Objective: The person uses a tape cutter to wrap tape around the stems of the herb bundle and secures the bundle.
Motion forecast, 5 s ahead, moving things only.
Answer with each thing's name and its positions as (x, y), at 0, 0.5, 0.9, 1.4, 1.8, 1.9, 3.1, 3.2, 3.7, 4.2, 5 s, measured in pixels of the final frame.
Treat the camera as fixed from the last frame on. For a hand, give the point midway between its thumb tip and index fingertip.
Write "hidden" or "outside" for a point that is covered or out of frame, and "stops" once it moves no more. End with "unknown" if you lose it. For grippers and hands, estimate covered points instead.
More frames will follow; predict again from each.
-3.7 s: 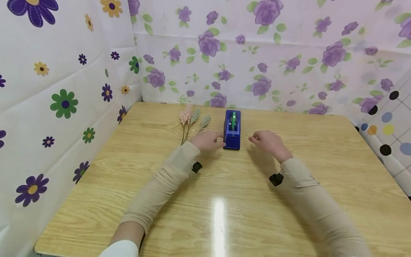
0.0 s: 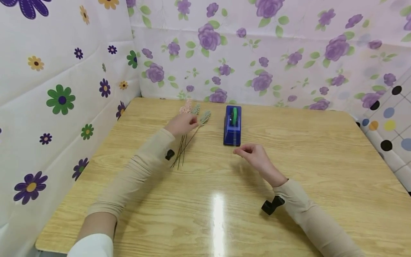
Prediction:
bundle of pink and green herb sprigs: (189, 129) (188, 127) (190, 126) (194, 133) (198, 141) (201, 144) (210, 142) (210, 141) (212, 136) (212, 135) (208, 135)
translucent green tape strip: (234, 138) (235, 138) (234, 137) (236, 135) (236, 135) (236, 135) (237, 135) (237, 134) (238, 130) (237, 130) (236, 134)
left hand: (196, 126) (189, 126) (193, 130) (198, 140) (207, 144) (211, 147) (222, 145) (222, 143) stops
right hand: (231, 150) (231, 150) (233, 150) (236, 143) (235, 143) (235, 144) (236, 143) (237, 142) (239, 135) (239, 133) (247, 142)

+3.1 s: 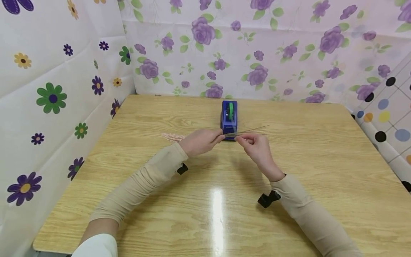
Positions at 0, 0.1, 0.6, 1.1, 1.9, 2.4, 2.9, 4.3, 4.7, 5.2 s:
right hand: (233, 138) (233, 137) (235, 130) (236, 128) (243, 137) (238, 137) (238, 137) (238, 134) stops

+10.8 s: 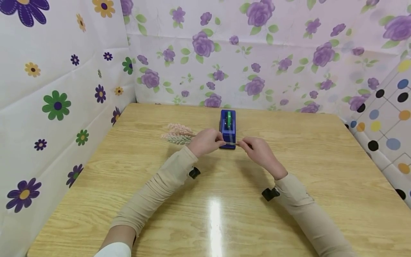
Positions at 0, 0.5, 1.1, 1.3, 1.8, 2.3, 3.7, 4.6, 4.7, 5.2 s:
bundle of pink and green herb sprigs: (202, 139) (202, 139) (204, 138) (204, 137) (203, 136) (205, 142) (201, 144) (201, 147) stops

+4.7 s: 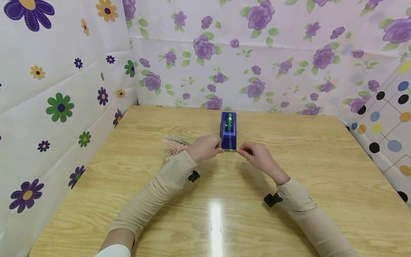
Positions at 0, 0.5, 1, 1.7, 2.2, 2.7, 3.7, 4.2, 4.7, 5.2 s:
left hand: (218, 152) (219, 151) (221, 149) (220, 146) (217, 148) (218, 150) (220, 149) (220, 146) stops

